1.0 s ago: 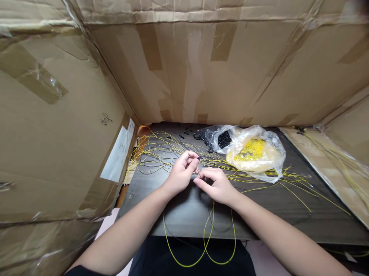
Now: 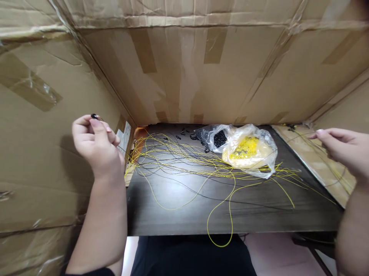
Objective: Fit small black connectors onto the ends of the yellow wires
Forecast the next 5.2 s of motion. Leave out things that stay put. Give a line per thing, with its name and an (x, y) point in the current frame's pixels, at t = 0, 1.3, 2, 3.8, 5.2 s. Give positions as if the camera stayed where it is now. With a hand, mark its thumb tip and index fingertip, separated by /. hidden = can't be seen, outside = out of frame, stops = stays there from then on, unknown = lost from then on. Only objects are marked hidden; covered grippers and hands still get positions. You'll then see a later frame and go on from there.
small black connector: (94, 117) (186, 133) (135, 95) (196, 140) (196, 133)
yellow and black wire pair: (173, 209) (174, 230) (171, 176) (279, 124) (242, 207)
left hand: (95, 120)/(97, 121) (186, 136)/(184, 134) (139, 94)/(141, 101) (192, 140)/(192, 141) (192, 136)/(192, 136)

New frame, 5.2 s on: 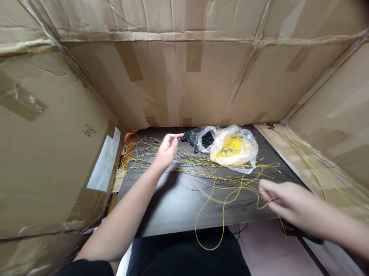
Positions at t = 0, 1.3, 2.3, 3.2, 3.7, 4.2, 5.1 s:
small black connector: (182, 136) (139, 146) (126, 146) (175, 160) (178, 165) (180, 166) (187, 167)
yellow and black wire pair: (225, 201) (185, 222) (196, 189) (198, 194) (194, 194) (194, 197) (195, 193)
left hand: (179, 139)/(179, 139) (142, 149)/(140, 148) (128, 147)/(126, 147) (175, 162)/(175, 162) (177, 168)/(177, 167) (181, 170)/(177, 170) (187, 171)/(186, 167)
right hand: (263, 203)/(271, 207) (244, 209)/(230, 199) unknown

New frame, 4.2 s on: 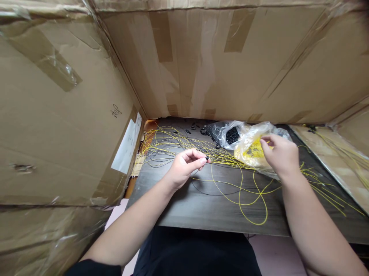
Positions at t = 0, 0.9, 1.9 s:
small black connector: (207, 158) (214, 160) (214, 162)
left hand: (208, 162)/(202, 162) (214, 164)/(212, 160) (215, 168)/(212, 167)
right hand: (261, 142)/(260, 141) (217, 166)/(217, 164) (218, 165)/(216, 162)

